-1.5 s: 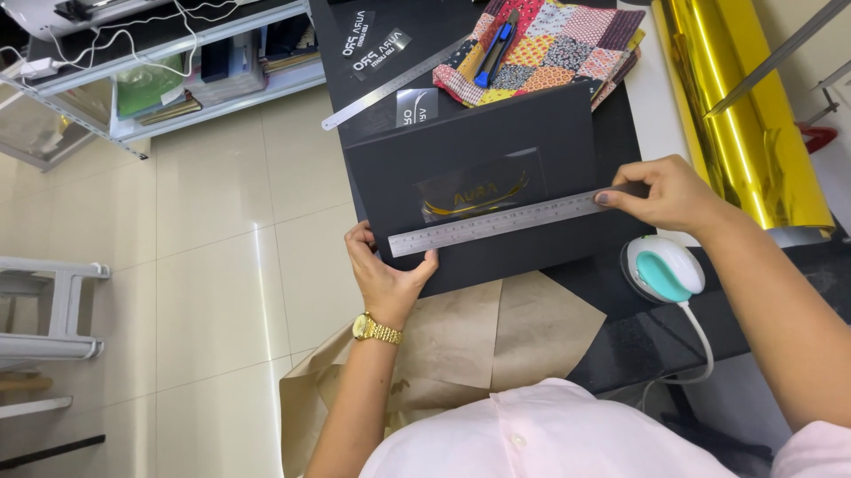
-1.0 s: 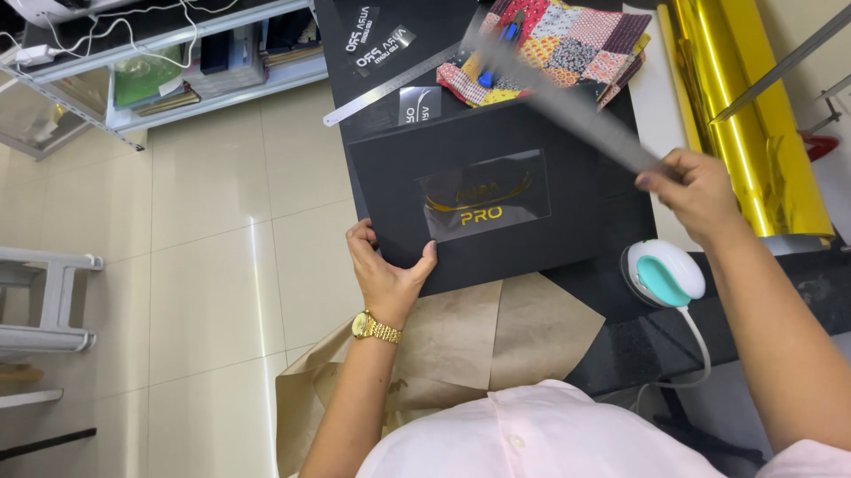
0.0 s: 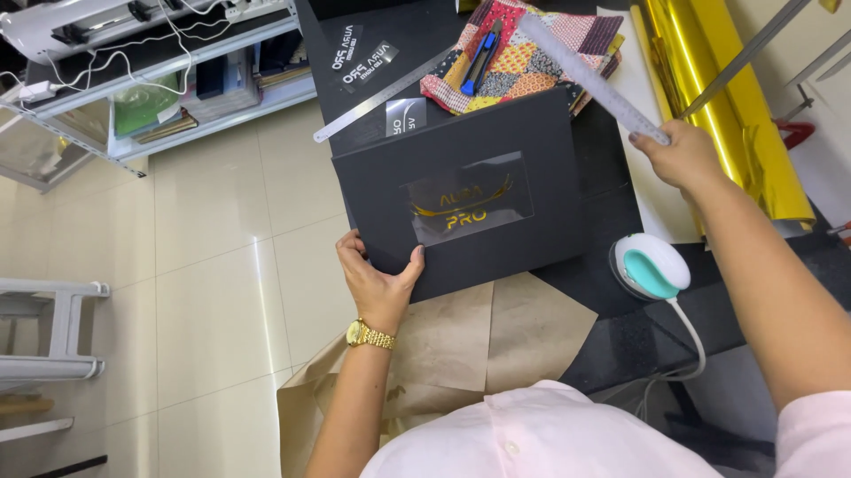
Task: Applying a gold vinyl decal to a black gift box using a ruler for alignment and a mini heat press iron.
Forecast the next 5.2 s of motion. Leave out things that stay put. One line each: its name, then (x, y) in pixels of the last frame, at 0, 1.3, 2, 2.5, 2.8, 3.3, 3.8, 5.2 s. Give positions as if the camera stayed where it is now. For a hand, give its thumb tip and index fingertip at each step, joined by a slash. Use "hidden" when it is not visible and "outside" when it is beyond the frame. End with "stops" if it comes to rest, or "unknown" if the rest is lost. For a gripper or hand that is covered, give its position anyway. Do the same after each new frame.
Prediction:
steel ruler: (594, 82) (586, 116) stops
black gift box: (460, 197) (459, 192) (459, 194) (458, 193) (457, 191) (449, 170) (452, 200) (473, 210)
white and teal mini heat press iron: (650, 266) (650, 266) (650, 266) (650, 266) (650, 266) (650, 266) (650, 266) (482, 191)
gold AURA PRO decal on clear film: (469, 199) (467, 199) (468, 198) (466, 197) (467, 196) (450, 165) (456, 191) (436, 201)
left hand: (419, 249)/(366, 245) (421, 246)/(366, 246) (421, 246)/(366, 246) (421, 245)/(366, 245) (423, 244)/(367, 245) (413, 212)/(361, 210) (420, 230)/(365, 214) (417, 225)/(405, 200)
right hand: (632, 135)/(650, 147) (528, 198)/(568, 161) (517, 205)/(565, 163) (516, 201)/(563, 162) (518, 200)/(564, 162) (506, 172)/(546, 144) (511, 192)/(556, 160) (464, 181)/(467, 159)

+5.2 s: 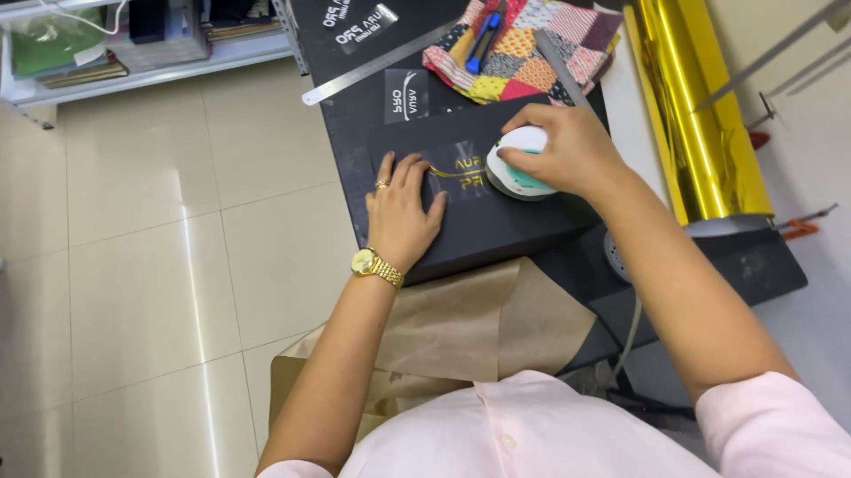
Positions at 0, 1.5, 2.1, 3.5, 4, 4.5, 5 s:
white and teal mini heat press iron: (524, 163) (448, 151) (452, 159) (490, 141) (496, 150) (486, 160) (460, 161)
left hand: (442, 196)/(429, 168) (440, 196)/(414, 158) (440, 196)/(415, 160) (442, 194)/(416, 162) (439, 192)/(416, 160) (399, 199)/(408, 154) (399, 200)/(408, 155)
right hand: (504, 151)/(508, 129) (426, 150)/(435, 130) (434, 158)/(438, 139) (473, 142)/(472, 126) (479, 155)/(478, 137) (465, 162)/(473, 148) (438, 156)/(445, 140)

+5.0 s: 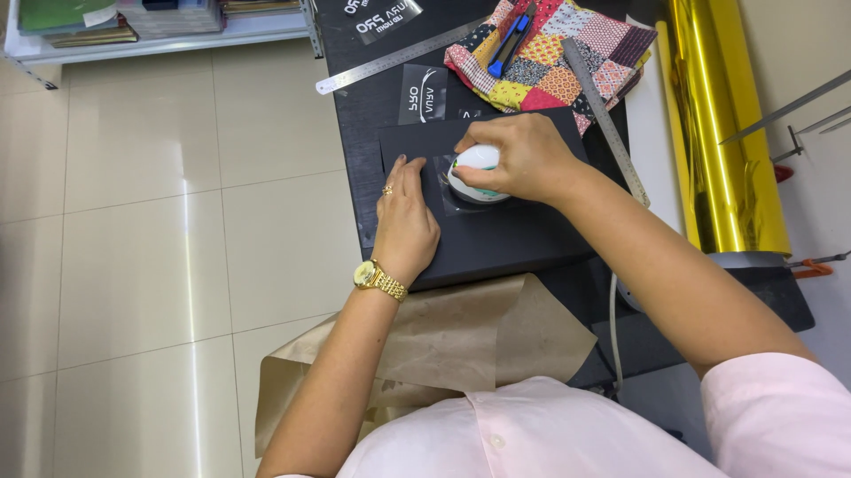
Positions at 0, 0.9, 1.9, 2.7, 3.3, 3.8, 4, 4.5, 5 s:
white and teal mini heat press iron: (480, 175) (469, 166) (493, 156) (509, 150) (504, 179) (477, 175) (471, 165) (472, 172) (506, 162)
right hand: (456, 166)/(465, 150) (442, 161)/(454, 142) (471, 150)/(477, 132) (488, 150)/(489, 135) (481, 179)/(489, 160) (451, 169)/(460, 150) (444, 158)/(454, 142) (447, 169)/(457, 146) (487, 163)/(491, 144)

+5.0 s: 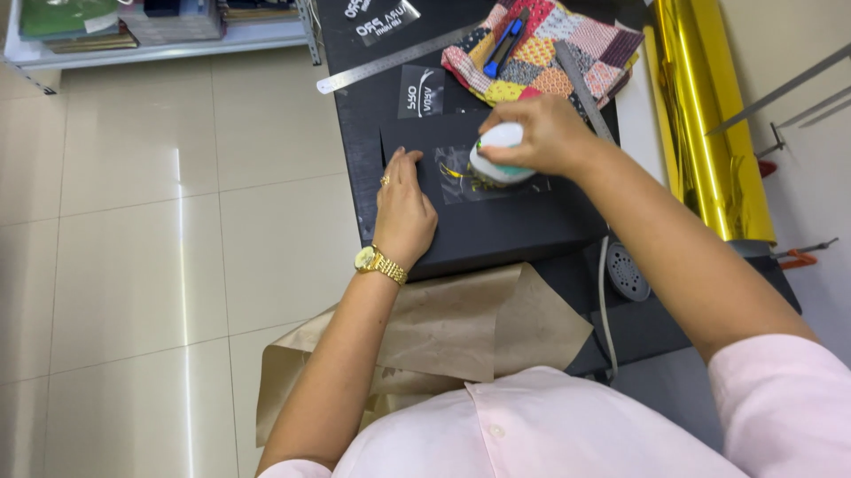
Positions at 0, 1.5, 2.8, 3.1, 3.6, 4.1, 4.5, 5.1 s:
white and teal mini heat press iron: (503, 154) (476, 155) (518, 147) (512, 163) (485, 152) (713, 257) (684, 279) (663, 249)
right hand: (485, 154)/(489, 136) (450, 150)/(456, 134) (483, 148)/(491, 127) (476, 160)/(485, 141) (452, 146)/(461, 127) (678, 237)/(693, 230) (657, 265)/(668, 252) (639, 234)/(651, 226)

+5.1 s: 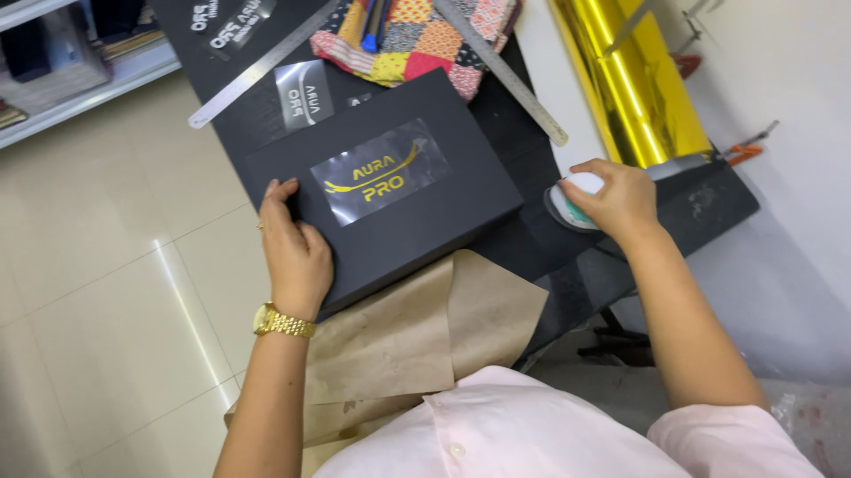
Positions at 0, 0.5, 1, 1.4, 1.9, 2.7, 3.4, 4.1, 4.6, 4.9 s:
white and teal mini heat press iron: (581, 200) (557, 174) stops
left hand: (295, 231)/(295, 187) (290, 232)/(291, 190) (287, 228)/(288, 188) (287, 226)/(290, 187) (288, 226)/(288, 185) (289, 224)/(288, 186) (290, 225)/(290, 185) (396, 207)/(377, 168) (405, 207)/(379, 167) (347, 208)/(329, 173)
right hand: (563, 183)/(574, 171) (567, 157)/(559, 133) (428, 147)/(409, 117) (423, 135)/(408, 122) (414, 131)/(409, 133) (424, 145)/(415, 152) (424, 162)/(418, 169) (409, 138)/(401, 128) (397, 141)/(382, 134) (397, 142)/(384, 133)

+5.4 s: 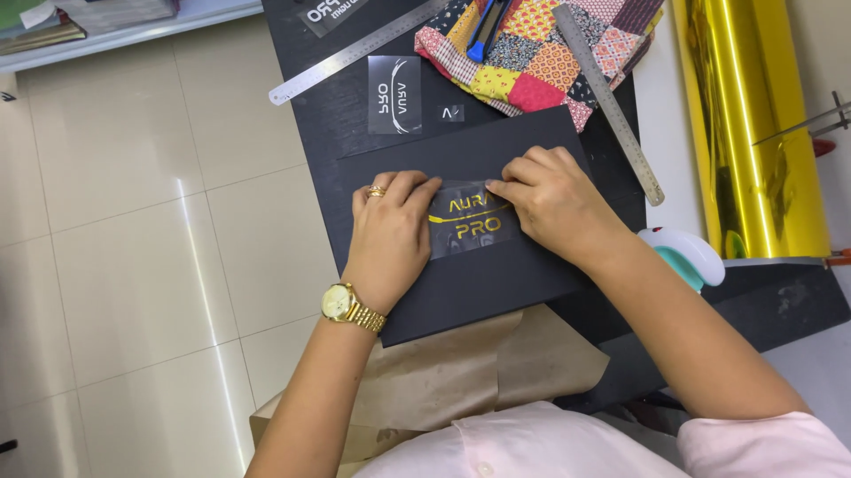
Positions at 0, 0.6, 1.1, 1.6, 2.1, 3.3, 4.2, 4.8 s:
white and teal mini heat press iron: (683, 259) (683, 259) (683, 259) (683, 259) (683, 259) (492, 212) (461, 217) (444, 215)
left hand: (419, 210)/(438, 183) (442, 220)/(452, 216) (450, 233)/(455, 227) (444, 228)/(454, 213) (445, 225)/(440, 192) (411, 240)/(407, 198) (387, 237)/(395, 190) (386, 237)/(394, 189)
right hand: (505, 182)/(494, 188) (512, 193)/(497, 201) (513, 203)/(504, 211) (517, 194)/(500, 196) (501, 253)/(506, 208) (463, 202)/(470, 182) (431, 213)/(437, 193) (413, 211)/(416, 193)

